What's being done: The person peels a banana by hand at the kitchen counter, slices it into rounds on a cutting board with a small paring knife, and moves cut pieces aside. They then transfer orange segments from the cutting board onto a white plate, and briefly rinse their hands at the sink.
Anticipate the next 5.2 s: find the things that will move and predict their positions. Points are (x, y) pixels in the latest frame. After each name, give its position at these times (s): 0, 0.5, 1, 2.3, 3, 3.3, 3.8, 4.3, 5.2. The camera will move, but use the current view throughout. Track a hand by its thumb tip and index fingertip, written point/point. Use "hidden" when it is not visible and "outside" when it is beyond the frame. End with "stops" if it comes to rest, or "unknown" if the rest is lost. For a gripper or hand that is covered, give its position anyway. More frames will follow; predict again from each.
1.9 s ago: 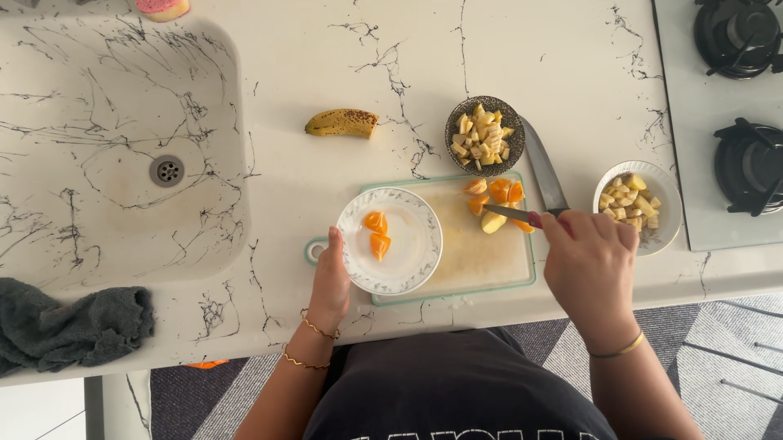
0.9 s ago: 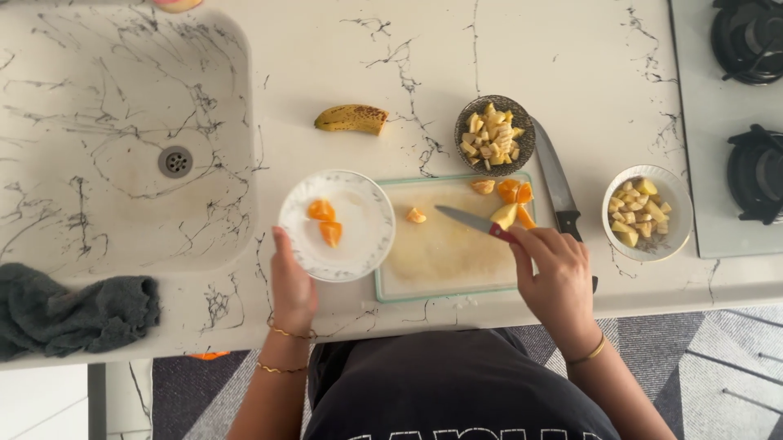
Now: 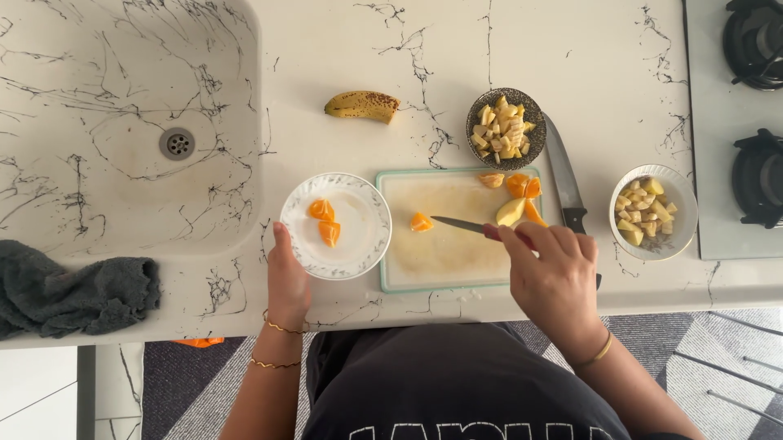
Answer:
white floral-rimmed plate: (335, 226) (343, 231) (345, 228) (375, 226) (370, 224) (372, 224) (384, 225) stops
red-handled paring knife: (485, 230) (468, 236) (469, 232) (538, 218) (541, 204) (537, 198) (485, 222) (514, 221) (569, 219)
small orange piece: (421, 222) (418, 227) (410, 211) (399, 225) (394, 223) (396, 222) (406, 225) (409, 233) (406, 233)
small orange piece: (492, 180) (492, 180) (492, 180) (480, 192) (479, 193) (479, 191) (419, 206) (404, 215) (399, 214)
left hand: (275, 225)/(307, 218) (283, 230)/(316, 226) (287, 225)/(317, 222) (317, 218)/(347, 215) (311, 217)/(341, 214) (313, 217)/(343, 212) (326, 216)/(354, 215) stops
right hand: (519, 252)/(501, 230) (497, 249)/(480, 233) (489, 247)/(486, 231) (570, 234)/(560, 221) (571, 219)/(556, 206) (568, 212)/(553, 199) (510, 237)/(510, 220) (544, 241)/(537, 227) (593, 247)/(589, 234)

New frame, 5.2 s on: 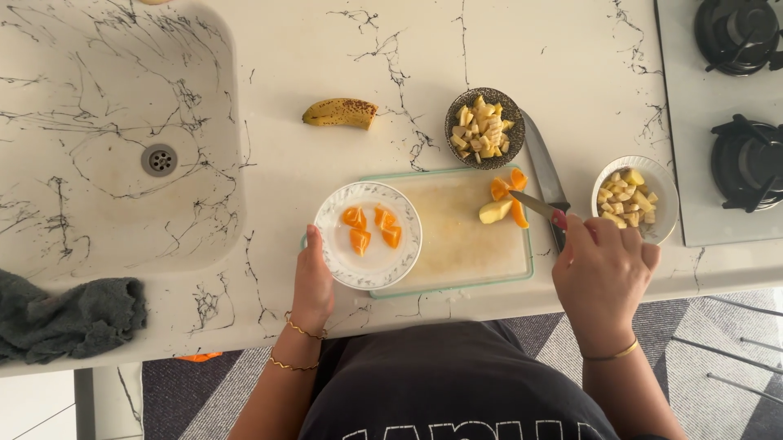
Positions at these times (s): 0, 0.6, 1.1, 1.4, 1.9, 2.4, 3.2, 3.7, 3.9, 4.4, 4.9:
red-handled paring knife: (549, 211) (548, 205) (451, 251) (456, 256) (567, 207) (558, 205) (559, 208) (556, 213) (577, 216) (558, 206) (539, 216)
small orange piece: (391, 236) (392, 235) (396, 223) (392, 221) (385, 221) stops
small orange piece: (384, 218) (386, 217) (387, 206) (383, 205) (377, 205) stops
small orange piece: (499, 188) (497, 187) (388, 244) (383, 243) (376, 242) stops
small orange piece: (517, 180) (517, 180) (517, 180) (517, 180) (517, 180) (511, 184) (512, 184) (511, 183) (512, 182) (512, 181) (488, 189)
right hand: (574, 238)/(569, 225) (568, 222)/(566, 216) (486, 268)/(471, 250) (493, 275)/(475, 254) (593, 233)/(586, 222) (582, 235)/(576, 218) (581, 235)/(576, 224) (581, 232)/(581, 228) (599, 235)/(599, 234) (576, 223)/(574, 218) (559, 233)/(557, 217)

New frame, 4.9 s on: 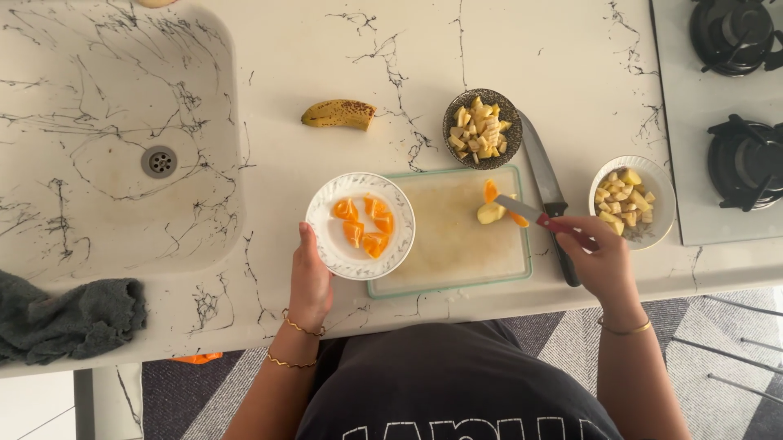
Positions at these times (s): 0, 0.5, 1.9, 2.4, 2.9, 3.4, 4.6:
white floral-rimmed plate: (360, 226) (385, 233) (295, 195) stops
red-handled paring knife: (541, 219) (476, 230) (355, 180) (354, 181) (353, 182) (352, 182) (343, 179)
small orange piece: (383, 222) (408, 233) (320, 193) stops
small orange piece: (374, 207) (397, 210) hidden hidden hidden hidden hidden
small orange piece: (373, 244) (396, 253) (312, 212) stops
small orange piece: (491, 191) (406, 218) (304, 169) stops
left hand: (302, 225)/(332, 218) (324, 227)/(358, 226) (311, 188)/(309, 191) (311, 187)/(309, 193) (309, 185)/(307, 188) (312, 184)/(310, 187) (164, 178)/(170, 199)
right hand: (560, 235)/(558, 220) (504, 245)/(497, 228) (385, 178)/(372, 178) (385, 180)/(369, 178) (385, 183)/(368, 180) (386, 184)/(367, 180) (370, 182)/(363, 182)

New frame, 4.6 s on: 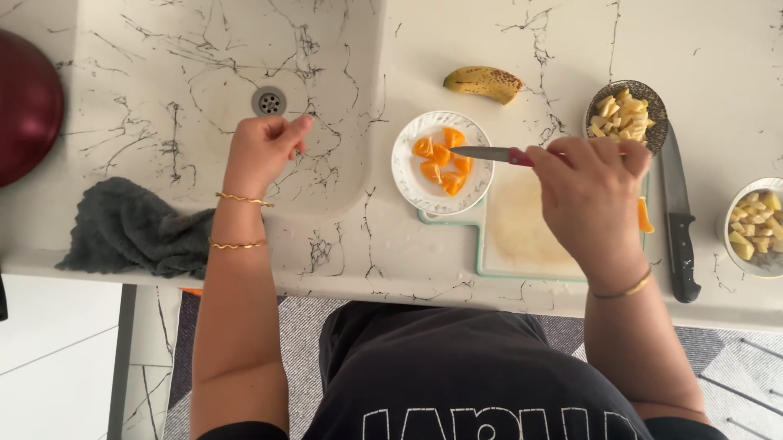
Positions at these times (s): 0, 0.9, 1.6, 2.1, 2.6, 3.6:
red-handled paring knife: (510, 155) (524, 138) (660, 238) (640, 212) (685, 213) hidden
long orange wedge: (645, 216) (645, 216) (645, 216) (615, 207) (640, 206) hidden
left hand: (305, 121)/(302, 144) (276, 155)/(248, 121) (492, 205)/(500, 180) (554, 220)/(567, 202) (528, 216)/(537, 200) (504, 221)/(509, 204)
right hand: (541, 163)/(534, 162) (554, 160)/(554, 147) (645, 261)/(656, 252) (616, 227)/(632, 221) (643, 225)/(654, 225) outside

